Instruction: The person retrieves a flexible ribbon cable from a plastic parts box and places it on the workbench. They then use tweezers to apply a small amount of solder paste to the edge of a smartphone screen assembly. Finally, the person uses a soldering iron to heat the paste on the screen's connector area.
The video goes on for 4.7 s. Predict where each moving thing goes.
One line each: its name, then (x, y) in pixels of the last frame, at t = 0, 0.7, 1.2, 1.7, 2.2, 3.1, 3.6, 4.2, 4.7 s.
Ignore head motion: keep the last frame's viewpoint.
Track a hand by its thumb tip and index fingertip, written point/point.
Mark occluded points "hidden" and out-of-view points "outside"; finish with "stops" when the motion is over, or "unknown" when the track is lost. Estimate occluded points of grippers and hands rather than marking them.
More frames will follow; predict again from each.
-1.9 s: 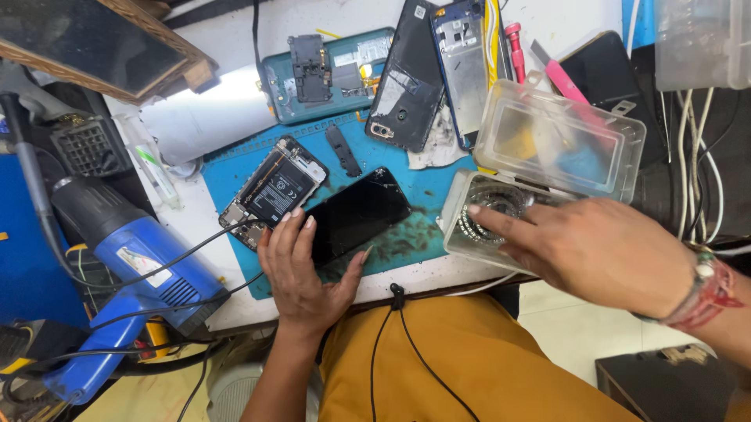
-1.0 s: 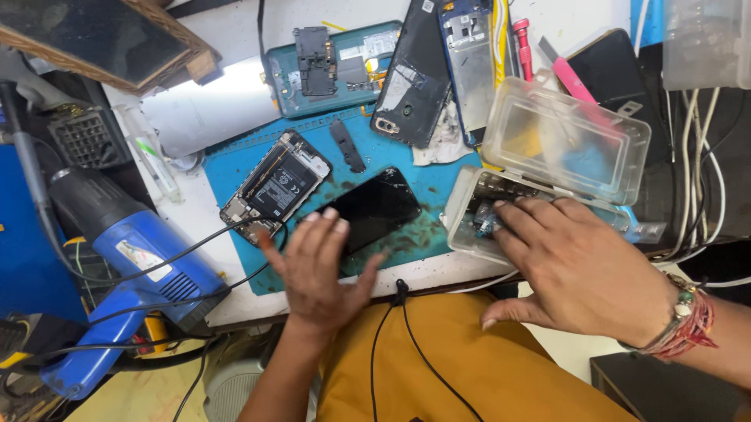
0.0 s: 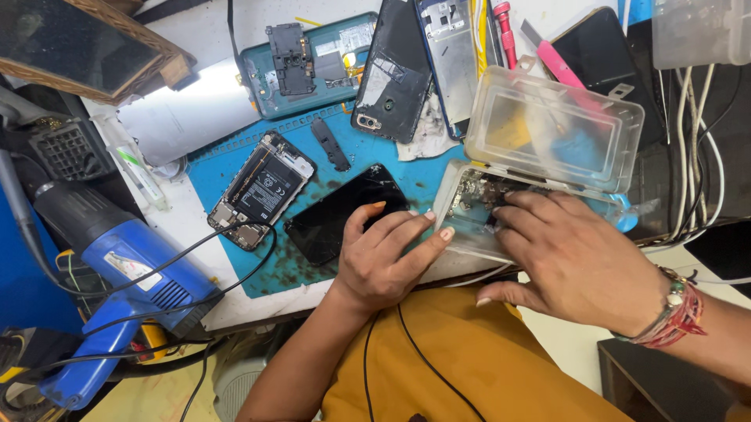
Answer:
clear plastic parts box with hinged lid: (540, 176) (529, 183) (521, 172) (519, 175) (519, 173) (521, 171) (516, 170) stops
long coiled clear component tape: hidden hidden hidden hidden hidden hidden hidden (520, 211) (553, 198)
left hand: (433, 243)/(448, 230) (428, 256)/(436, 251) (445, 254)/(433, 253) (445, 258)/(431, 255) (447, 260)/(433, 257) (447, 258)/(436, 255) (448, 261)/(436, 255) (472, 268)/(453, 252) (527, 240)/(560, 196)
right hand: (480, 300)/(506, 232) (496, 283)/(515, 240) (479, 282)/(474, 234) (475, 284)/(481, 225) (464, 294)/(475, 215) (489, 280)/(492, 204) (507, 282)/(508, 195) (584, 271)/(613, 261) (597, 250)/(606, 228)

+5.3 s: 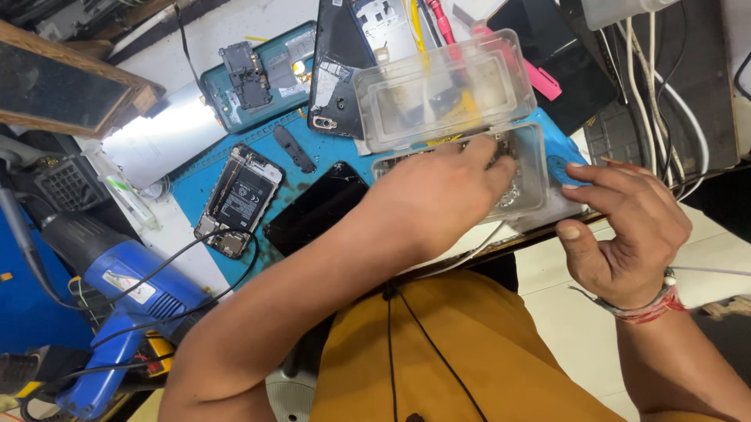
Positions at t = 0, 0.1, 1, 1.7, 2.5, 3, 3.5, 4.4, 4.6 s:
clear plastic parts box with hinged lid: (452, 135) (455, 135) (452, 140) (452, 140) (450, 140) (454, 138) (454, 138) (465, 139) (467, 143)
long coiled clear component tape: (502, 185) (506, 186) (395, 204) (286, 197) (265, 192) (265, 188) stops
left hand: (477, 198)/(498, 163) (470, 195)/(503, 155) (401, 210)/(386, 172) (278, 190)/(248, 173) (259, 183)/(230, 169) stops
right hand: (551, 216)/(573, 188) (549, 215)/(573, 187) (572, 183)/(579, 168) (558, 185)/(564, 167) (442, 243)/(461, 162) (509, 239)/(541, 139) (588, 180)/(569, 150) (431, 265)/(440, 175) (437, 249)/(436, 200)

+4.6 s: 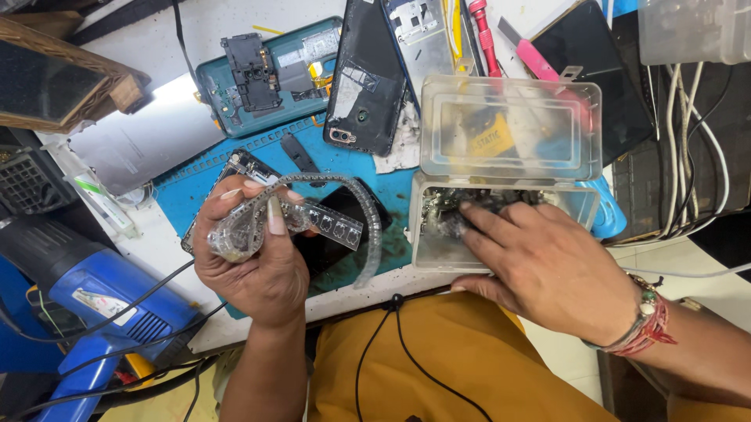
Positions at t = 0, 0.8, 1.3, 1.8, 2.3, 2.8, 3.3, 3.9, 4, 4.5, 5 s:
short clear component tape strip: hidden hidden (479, 229) (507, 217) (485, 229) (508, 214) (537, 199) hidden hidden hidden hidden
right hand: (465, 291)/(465, 234) (470, 284)/(466, 219) (494, 292)/(493, 237) (473, 289)/(456, 233) (467, 286)/(516, 230) (440, 316)/(449, 236) (437, 306)/(472, 217) (431, 304)/(465, 205) (431, 303)/(471, 206) (434, 338)/(434, 221) (438, 323)/(456, 216)

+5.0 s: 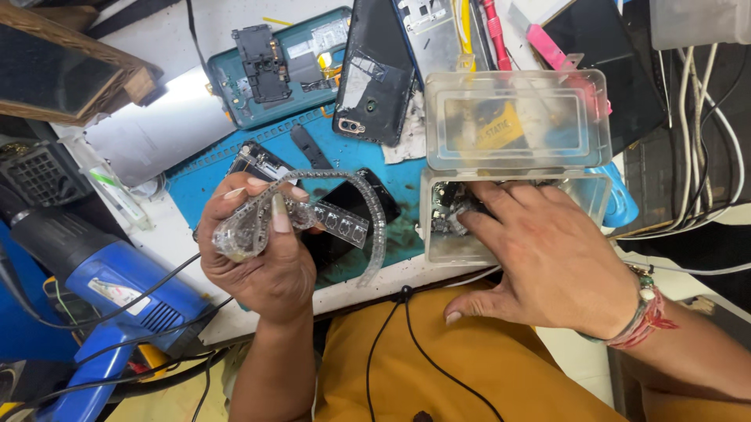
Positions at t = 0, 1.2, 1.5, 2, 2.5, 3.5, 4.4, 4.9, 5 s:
clear plastic parts box with hinged lid: (516, 170) (516, 170) (516, 170) (516, 170) (500, 176) (466, 185) stops
long coiled clear component tape: (290, 215) (314, 198) (320, 173) (331, 159) stops
small dark phone component: hidden (534, 224) (539, 216) (575, 210) (589, 211) (560, 219) stops
left hand: (281, 213)/(242, 200) (317, 187)/(298, 161) (338, 213)/(325, 152) (430, 288)/(445, 257) (478, 315)/(467, 246) (434, 259)/(439, 234) (446, 261)/(441, 251) (442, 261)/(458, 222) (449, 260)/(459, 228)
right hand: (448, 316)/(464, 210) (544, 259)/(542, 236) (552, 240)/(559, 207) (578, 219)/(593, 192) (591, 219)/(608, 202) (570, 225)/(587, 207) (573, 225)/(592, 208) stops

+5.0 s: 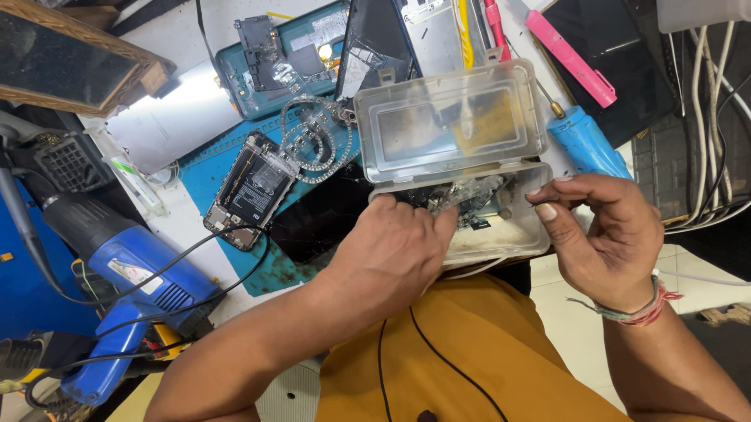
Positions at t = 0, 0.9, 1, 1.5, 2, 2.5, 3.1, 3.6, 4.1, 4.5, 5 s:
clear plastic parts box with hinged lid: (453, 170) (454, 165) (454, 165) (448, 171) (413, 173) (404, 179) (407, 177) (429, 177) (426, 173) (428, 172) (437, 179)
short clear component tape strip: (472, 191) (456, 203) (456, 203) (456, 203) hidden hidden hidden hidden (449, 198) (456, 200) (441, 201)
small dark phone component: (537, 200) (527, 199) (519, 200) hidden hidden hidden hidden hidden hidden hidden hidden
left hand: (428, 239)/(440, 208) (438, 257)/(381, 205) (434, 254)/(356, 176) (436, 259)/(348, 194) (432, 273)/(372, 239) (427, 271)/(369, 249) (421, 274)/(365, 242) (424, 271)/(371, 240) (425, 272)/(370, 238) (428, 269)/(373, 236) (431, 266)/(383, 249)
right hand: (548, 206)/(566, 190) (539, 198)/(551, 186) (534, 204)/(535, 192) (508, 212)/(532, 161) (393, 273)/(442, 168) (375, 280)/(442, 157) (374, 302)/(424, 187) (402, 319)/(433, 238) (395, 316)/(432, 228) (405, 316)/(425, 245) (417, 328)/(434, 242)

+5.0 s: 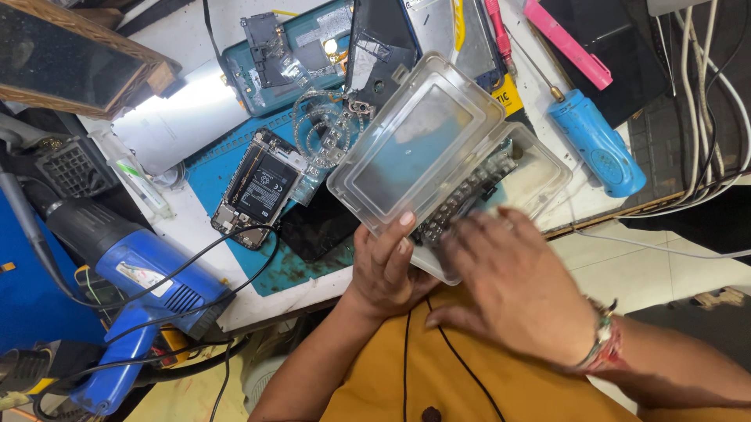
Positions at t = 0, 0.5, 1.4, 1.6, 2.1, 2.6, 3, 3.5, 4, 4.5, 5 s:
clear plastic parts box with hinged lid: (449, 171) (441, 169) (432, 165) (431, 164) (443, 160) (462, 163) (455, 163) (455, 159) (456, 159) (455, 158) (460, 161)
short clear component tape strip: (466, 196) (466, 196) (466, 196) (466, 196) (466, 196) (466, 196) (471, 175) (490, 172) hidden hidden hidden
left hand: (444, 257)/(403, 239) (457, 259)/(399, 237) (453, 259)/(395, 234) (452, 258)/(392, 233) (421, 257)/(382, 195) (412, 249)/(387, 188) (412, 244)/(379, 188) (414, 246)/(383, 187) (415, 247)/(383, 189) (415, 248)/(383, 190) (417, 250)/(392, 190)
right hand: (435, 318)/(448, 233) (490, 270)/(533, 183) (502, 233)/(513, 168) (507, 233)/(518, 179) (520, 245)/(530, 214) (465, 292)/(466, 229) (455, 297)/(484, 216) (453, 298)/(467, 215) (455, 292)/(465, 206) (440, 297)/(454, 203) (426, 302)/(443, 196)

